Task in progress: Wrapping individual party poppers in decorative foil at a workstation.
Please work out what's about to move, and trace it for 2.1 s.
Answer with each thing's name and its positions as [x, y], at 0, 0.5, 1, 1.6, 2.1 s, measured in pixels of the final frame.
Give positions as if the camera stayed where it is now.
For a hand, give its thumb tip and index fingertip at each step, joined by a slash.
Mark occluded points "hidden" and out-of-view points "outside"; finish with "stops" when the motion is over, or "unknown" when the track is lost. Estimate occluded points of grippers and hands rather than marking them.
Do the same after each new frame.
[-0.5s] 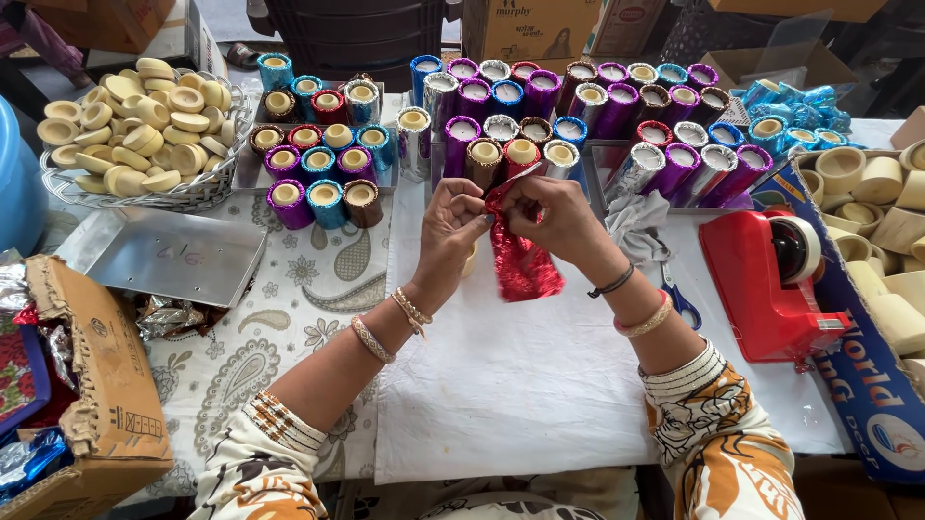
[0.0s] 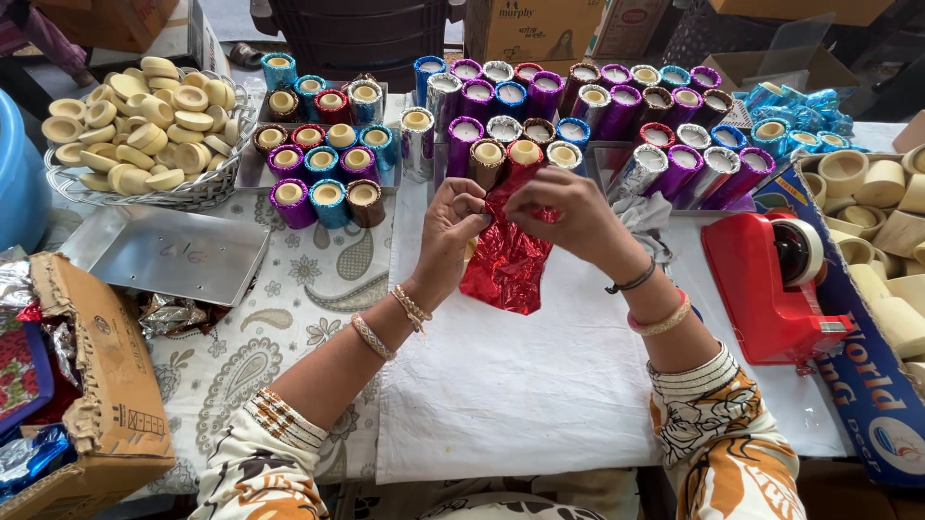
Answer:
red foil sheet: [509, 257] [515, 241] [513, 244] [527, 232] [515, 233]
left hand: [488, 217]/[479, 193] [491, 212]/[481, 187] [488, 216]/[482, 191] [478, 195]/[508, 203] [486, 232]/[489, 188]
right hand: [513, 220]/[511, 208] [507, 223]/[501, 209] [510, 201]/[525, 152] [531, 178]/[544, 161] [541, 170]/[554, 168]

